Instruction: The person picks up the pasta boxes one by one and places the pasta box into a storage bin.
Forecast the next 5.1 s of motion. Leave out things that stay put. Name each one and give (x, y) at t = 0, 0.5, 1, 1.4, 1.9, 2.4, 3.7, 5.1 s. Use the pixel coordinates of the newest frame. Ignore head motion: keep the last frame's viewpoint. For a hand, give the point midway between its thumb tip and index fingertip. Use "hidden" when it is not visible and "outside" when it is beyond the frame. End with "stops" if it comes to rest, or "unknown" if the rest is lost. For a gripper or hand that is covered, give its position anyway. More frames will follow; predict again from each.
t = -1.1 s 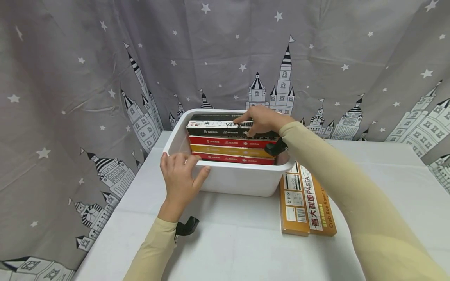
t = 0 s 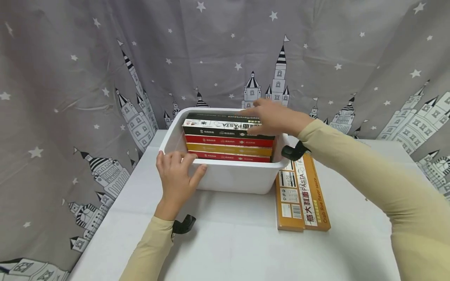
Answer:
orange pasta box with large lettering: (310, 187) (310, 187) (310, 187) (310, 187) (310, 187) (310, 186) (313, 183) (322, 174)
right hand: (236, 124) (290, 129) (309, 153) (305, 171) (295, 187) (291, 189) (298, 187) (315, 185)

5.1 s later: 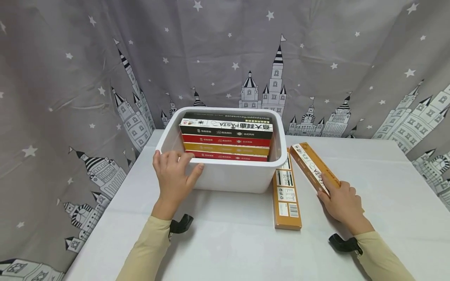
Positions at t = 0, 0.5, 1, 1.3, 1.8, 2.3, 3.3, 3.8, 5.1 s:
orange pasta box with large lettering: (319, 173) (327, 157) (315, 121) (294, 111) (249, 124) (221, 140) (221, 150) (220, 151) (219, 154)
right hand: (312, 184) (321, 164) (314, 130) (294, 124) (255, 131) (221, 142) (212, 154) (215, 154) (217, 158)

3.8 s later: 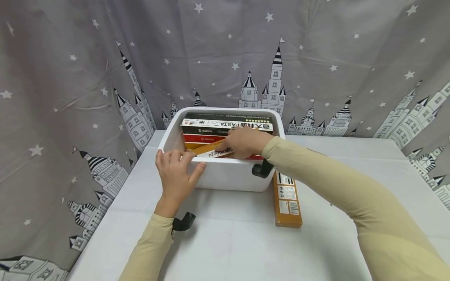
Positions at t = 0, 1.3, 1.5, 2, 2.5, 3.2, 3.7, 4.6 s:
right hand: (216, 153) (218, 158) (217, 159) (217, 157) (218, 159) (259, 144) (284, 152) (273, 182)

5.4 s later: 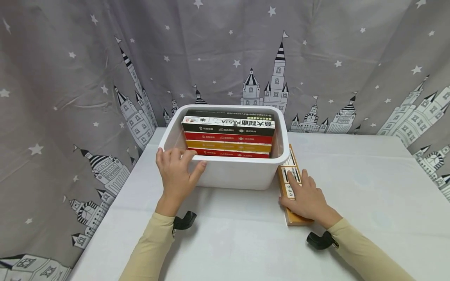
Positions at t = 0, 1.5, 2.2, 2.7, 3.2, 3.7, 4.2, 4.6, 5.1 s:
orange pasta box with white labels: (292, 183) (314, 172) (323, 130) (286, 116) (254, 120) (234, 128) (227, 142) (221, 147) (223, 149)
right hand: (276, 184) (300, 178) (318, 134) (285, 129) (258, 129) (231, 135) (215, 149) (209, 153) (215, 152)

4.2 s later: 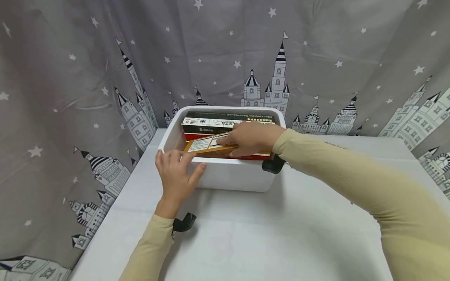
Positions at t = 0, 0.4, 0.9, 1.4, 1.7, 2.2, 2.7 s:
orange pasta box with white labels: (226, 144) (220, 149) (223, 150) (223, 153) (222, 153) (224, 156) (225, 157)
right hand: (215, 151) (209, 154) (215, 154) (212, 159) (212, 157) (217, 155) (233, 147)

